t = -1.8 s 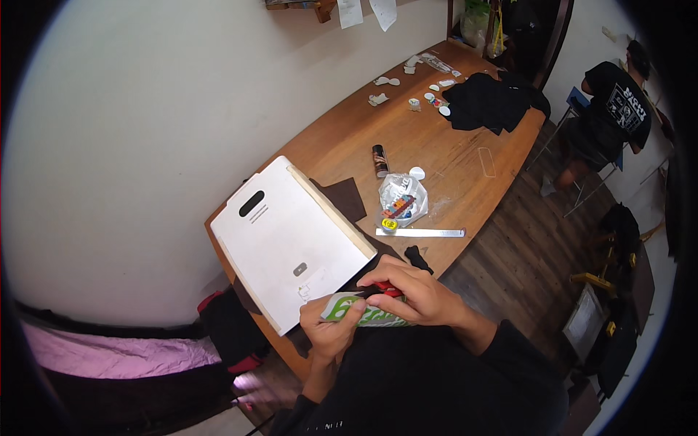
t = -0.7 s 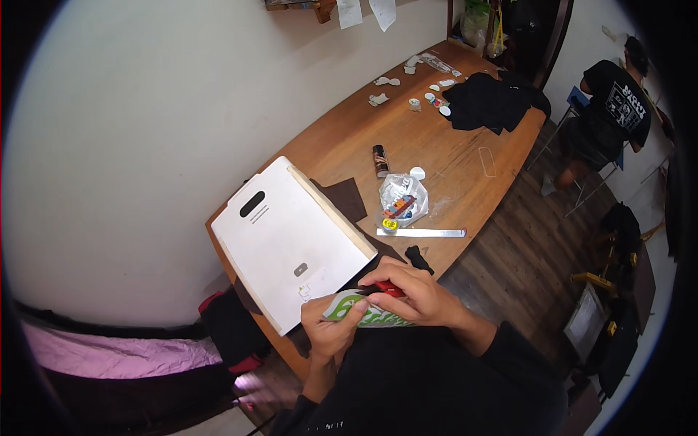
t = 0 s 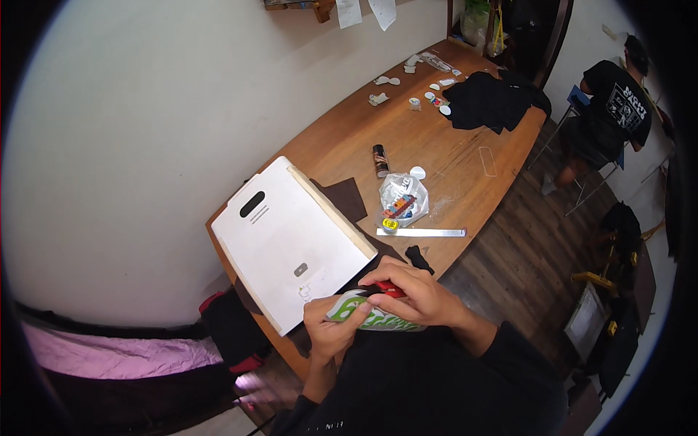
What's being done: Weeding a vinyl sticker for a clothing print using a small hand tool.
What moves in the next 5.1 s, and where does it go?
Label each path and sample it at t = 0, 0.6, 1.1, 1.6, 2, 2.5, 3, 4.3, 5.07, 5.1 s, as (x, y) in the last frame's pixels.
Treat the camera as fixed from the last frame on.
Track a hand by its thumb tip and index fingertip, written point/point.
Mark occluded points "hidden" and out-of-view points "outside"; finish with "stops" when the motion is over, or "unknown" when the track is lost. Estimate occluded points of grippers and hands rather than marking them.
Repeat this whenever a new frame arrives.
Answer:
translucent vinyl sticker sheet with green lettering: (370, 314) (371, 316) (371, 315) (371, 318) (373, 315) (360, 293) (356, 293) (352, 336) stops
small red and black craft knife: (388, 289) (387, 288) (389, 288) (389, 287) (391, 282) (419, 264) (415, 249) (390, 286) stops
right hand: (367, 302)/(361, 278) (367, 301)/(361, 278) (369, 298)/(360, 280) (367, 299)/(359, 283) (369, 291)/(361, 275) (389, 263)/(386, 258) (380, 257)/(376, 250) (370, 299)/(369, 285) stops

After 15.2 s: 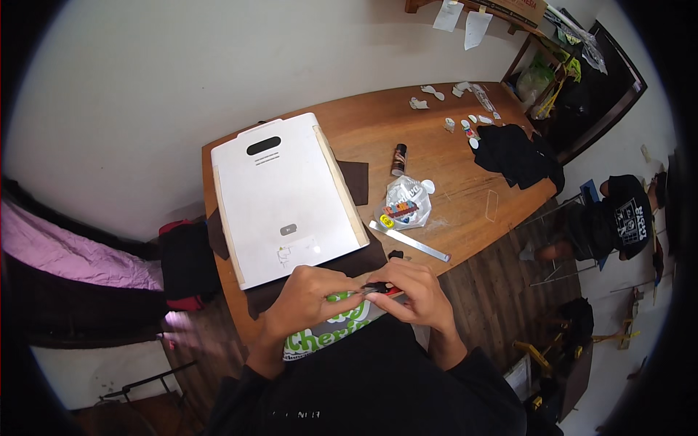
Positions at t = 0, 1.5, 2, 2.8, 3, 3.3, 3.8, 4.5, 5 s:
translucent vinyl sticker sheet with green lettering: (330, 325) (331, 326) (331, 326) (330, 325) (330, 325) (330, 324) (332, 323) (346, 315) (348, 314)
small red and black craft knife: (387, 289) (387, 291) (387, 290) (386, 288) (386, 288) (387, 287) (387, 286) (491, 403) (493, 402)
right hand: (366, 295)/(371, 280) (368, 296)/(372, 281) (368, 296)/(372, 281) (365, 293)/(372, 280) (368, 292)/(372, 281) (368, 292)/(374, 279) (368, 290)/(374, 278) (601, 397)/(588, 424) unknown

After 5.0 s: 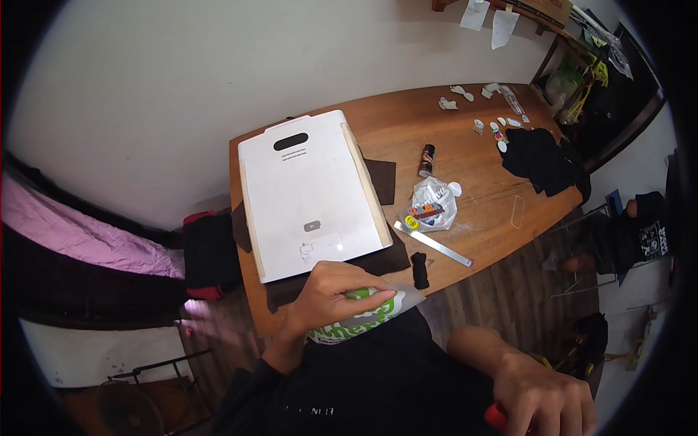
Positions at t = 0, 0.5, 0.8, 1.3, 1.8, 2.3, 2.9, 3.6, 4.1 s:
translucent vinyl sticker sheet with green lettering: (365, 313) (361, 299) (355, 294) (349, 279) (341, 282) (352, 279) (353, 269) (343, 256) (341, 254)
small red and black craft knife: (497, 416) (492, 296) (419, 251) (422, 236) (407, 250) (425, 256) (430, 247) stops
left hand: (383, 293)/(380, 287) (371, 277)/(369, 269) (356, 266)/(356, 253) (342, 251)/(341, 240) (330, 252)/(328, 244) (327, 239)/(324, 233) (321, 235)/(317, 228) (299, 227)/(297, 224) (293, 227)/(291, 223)

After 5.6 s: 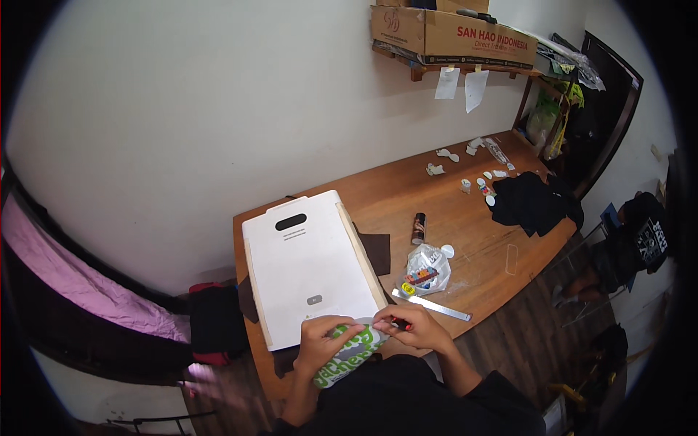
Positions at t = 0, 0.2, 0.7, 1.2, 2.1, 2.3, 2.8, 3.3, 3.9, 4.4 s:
translucent vinyl sticker sheet with green lettering: (349, 352) (351, 345) (357, 282) (374, 288) (319, 293) (316, 294) (306, 299) stops
small red and black craft knife: (399, 323) (395, 323) (420, 288) (406, 307) (393, 312) (397, 309) (387, 301) (383, 314) stops
left hand: (355, 328)/(351, 322) (354, 327)/(347, 323) (335, 315)/(336, 316) (361, 318)/(366, 299) (355, 316)/(342, 298) (354, 313)/(343, 302) (347, 311)/(334, 303) (351, 314)/(337, 307) (355, 319)/(338, 305) (355, 319)/(337, 304)
right hand: (375, 329)/(370, 321) (372, 325)/(366, 318) (398, 279)/(400, 270) (382, 297)/(388, 288) (367, 313)/(367, 298) (370, 307)/(368, 296) (379, 307)/(368, 292) (368, 320)/(369, 305) stops

